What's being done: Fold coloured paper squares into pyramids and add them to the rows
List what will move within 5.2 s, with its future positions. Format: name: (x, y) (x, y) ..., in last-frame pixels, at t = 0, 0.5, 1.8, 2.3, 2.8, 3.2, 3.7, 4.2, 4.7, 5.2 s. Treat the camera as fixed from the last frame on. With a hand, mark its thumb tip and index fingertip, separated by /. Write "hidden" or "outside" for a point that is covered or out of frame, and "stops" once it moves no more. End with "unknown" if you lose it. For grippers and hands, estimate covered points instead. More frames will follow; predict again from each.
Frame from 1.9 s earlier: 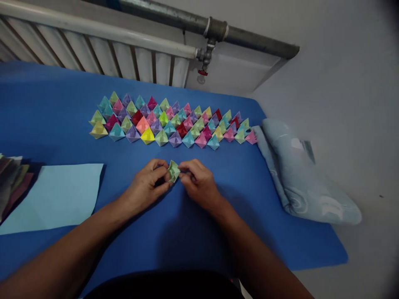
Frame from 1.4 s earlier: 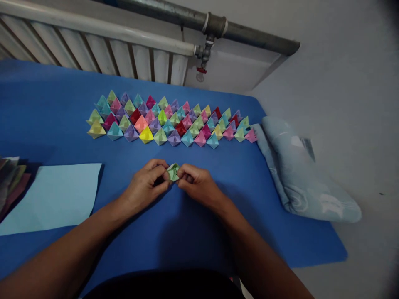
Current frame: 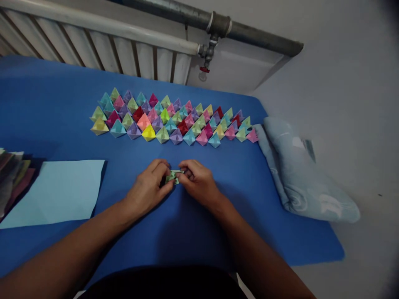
left hand: (171, 177)/(170, 178) (173, 179)/(177, 178) (171, 174)/(172, 171) (168, 171)/(170, 175) (161, 172)/(169, 174) (161, 176)/(171, 179) (161, 178)/(171, 180) (160, 179)/(169, 181) (163, 186)/(167, 184) (165, 186)/(166, 186)
right hand: (179, 174)/(176, 169) (178, 168)/(178, 173) (179, 173)/(173, 163) (177, 173)/(172, 163) (185, 178)/(176, 180) (183, 185)/(172, 184) (185, 184)/(172, 180) (185, 184)/(172, 179) (176, 188)/(169, 185) (174, 187)/(171, 189)

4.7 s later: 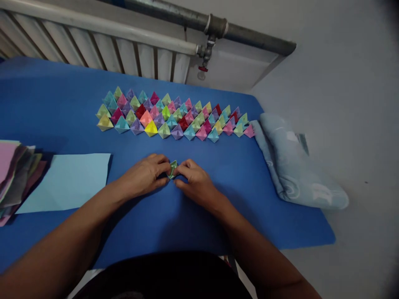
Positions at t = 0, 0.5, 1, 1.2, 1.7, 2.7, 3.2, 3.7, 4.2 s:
left hand: (166, 177)/(169, 176) (167, 177)/(169, 177) (163, 177)/(173, 173) (162, 177)/(172, 175) (160, 177)/(173, 175) (168, 166)/(168, 170) (161, 165)/(167, 167) (164, 174)/(172, 177) (161, 173)/(167, 170)
right hand: (178, 179)/(171, 176) (176, 178)/(174, 180) (182, 179)/(171, 175) (182, 178)/(173, 178) (186, 175)/(174, 174) (178, 165)/(176, 169) (187, 171)/(176, 173) (183, 177)/(175, 179) (192, 165)/(182, 164)

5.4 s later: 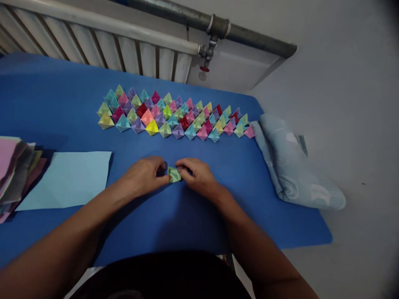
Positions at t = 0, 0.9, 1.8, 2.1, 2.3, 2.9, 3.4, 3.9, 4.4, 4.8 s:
light green origami pyramid: (174, 174) (170, 179) (171, 174) (170, 175) (170, 175) (169, 176) (220, 152) (231, 136) stops
left hand: (167, 175)/(164, 171) (167, 170)/(167, 173) (168, 171)/(166, 172) (160, 171)/(164, 167) (156, 169)/(155, 173) (161, 170)/(158, 174) (165, 169)/(159, 173) unknown
right hand: (181, 168)/(174, 167) (174, 170)/(173, 174) (174, 169)/(171, 164) (183, 171)/(178, 163) (190, 165)/(189, 167) (169, 186)/(167, 185) (224, 159)/(219, 159) (233, 140)/(229, 141) (232, 139)/(228, 138) (236, 141)/(233, 136)

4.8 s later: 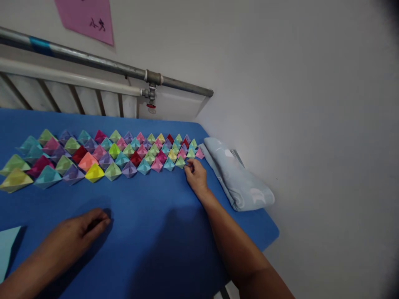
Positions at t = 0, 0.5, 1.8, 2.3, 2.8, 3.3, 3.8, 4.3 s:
light blue paper square: (7, 248) (7, 248) (7, 248) outside outside (122, 262) (121, 277) (125, 288)
left hand: (108, 219)/(108, 225) (109, 220)/(109, 224) (122, 210)/(123, 212) unknown

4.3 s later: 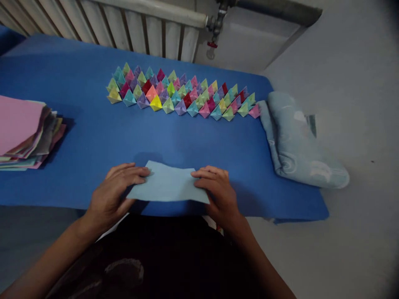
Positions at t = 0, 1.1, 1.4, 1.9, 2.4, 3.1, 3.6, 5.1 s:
light blue paper square: (169, 184) (171, 184) (174, 166) (172, 166) (169, 171) (162, 175) (161, 175) (164, 173)
left hand: (137, 188)/(145, 185) (145, 176)/(150, 170) (153, 173)/(152, 173) (169, 178)/(175, 172) (175, 183)/(177, 182) (170, 187)/(172, 185) (171, 182)/(167, 184) (172, 192)/(170, 183)
right hand: (203, 186)/(193, 187) (201, 181)/(195, 175) (196, 172)/(196, 173) (192, 176)/(186, 161) (191, 178)/(189, 180) (193, 182)/(189, 182) (192, 178)/(191, 181) (188, 185)/(183, 182)

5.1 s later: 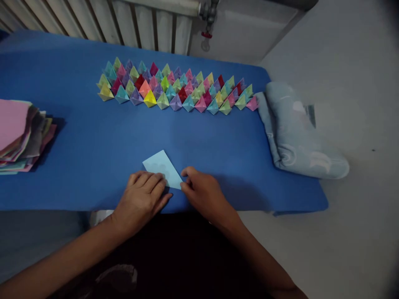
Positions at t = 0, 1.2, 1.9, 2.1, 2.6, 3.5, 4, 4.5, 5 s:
light blue paper square: (162, 170) (164, 172) (177, 184) (176, 183) (179, 181) (177, 175) (177, 172) stops
left hand: (170, 190)/(168, 181) (164, 187)/(165, 182) (160, 176)/(163, 173) (167, 182)/(173, 182) (171, 199)/(173, 189) (174, 188)/(174, 186) (174, 180)/(171, 183) (174, 179)/(169, 182) (163, 185)/(180, 180)
right hand: (186, 181)/(180, 179) (179, 188)/(175, 180) (172, 168)/(174, 175) (173, 167)/(171, 171) (195, 182)/(190, 181) (198, 182)/(193, 183) (196, 178)/(196, 182) (195, 178)/(197, 183) (200, 179)/(191, 173)

